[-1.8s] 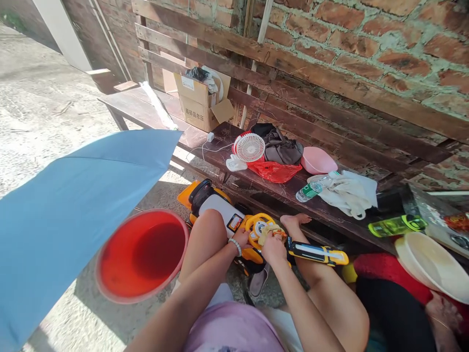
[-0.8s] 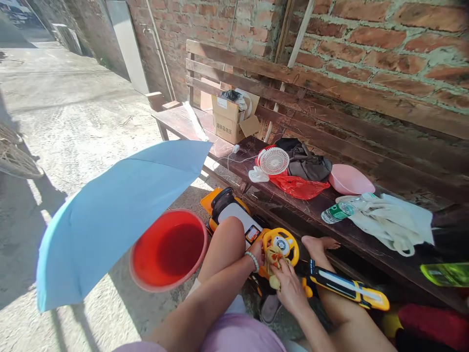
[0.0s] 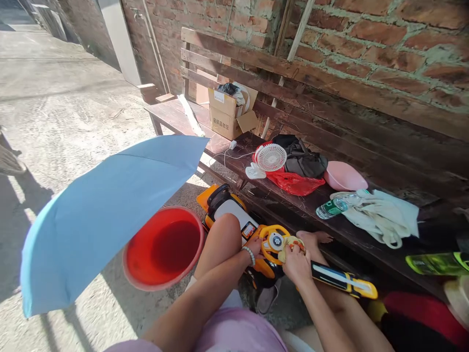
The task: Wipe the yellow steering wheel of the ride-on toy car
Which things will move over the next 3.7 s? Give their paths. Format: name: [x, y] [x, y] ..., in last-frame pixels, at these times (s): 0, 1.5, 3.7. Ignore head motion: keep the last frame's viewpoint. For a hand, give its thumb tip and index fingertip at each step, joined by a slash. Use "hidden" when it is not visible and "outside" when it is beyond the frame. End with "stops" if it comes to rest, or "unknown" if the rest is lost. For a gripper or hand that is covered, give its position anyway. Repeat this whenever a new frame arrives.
yellow cleaning cloth: [292, 246] [272, 233] [268, 242]
right hand: [286, 259]/[286, 249] [276, 244]/[269, 235] [271, 267]/[265, 263]

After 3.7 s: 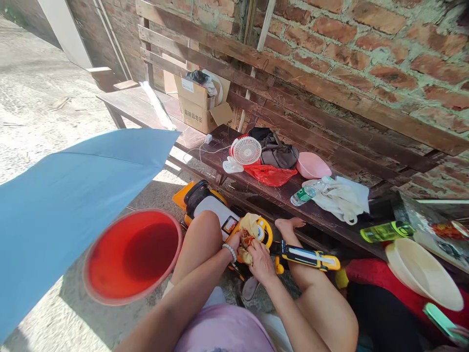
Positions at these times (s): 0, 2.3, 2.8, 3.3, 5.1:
yellow cleaning cloth: [248, 235] [259, 228] [252, 247] [251, 240] hidden
right hand: [252, 258]/[247, 255] [257, 239]/[257, 226] [257, 257]/[253, 242] [252, 259]/[242, 249] [246, 263]/[243, 250]

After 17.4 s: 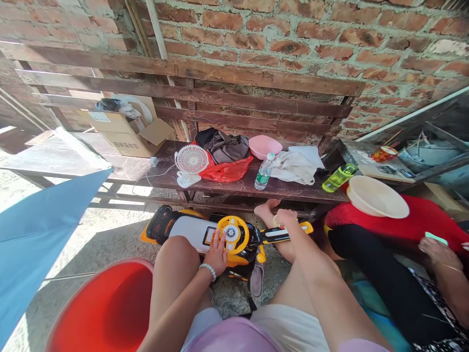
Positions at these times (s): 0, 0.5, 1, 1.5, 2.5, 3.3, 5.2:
yellow cleaning cloth: hidden [279, 216] [308, 249] [268, 251] [265, 266] hidden hidden

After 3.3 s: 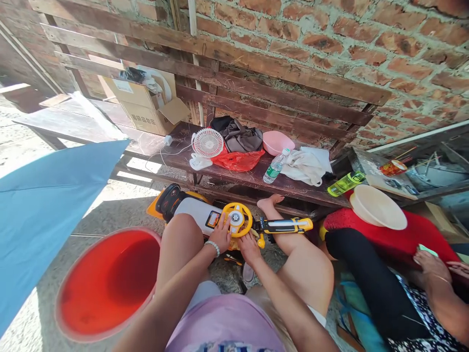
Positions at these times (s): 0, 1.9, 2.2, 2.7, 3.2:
yellow cleaning cloth: hidden hidden [237, 255] [250, 254] hidden
right hand: [242, 243]/[234, 235] [222, 239]/[216, 229] [244, 254]/[240, 246] [255, 242]/[254, 233] [225, 254]/[224, 239]

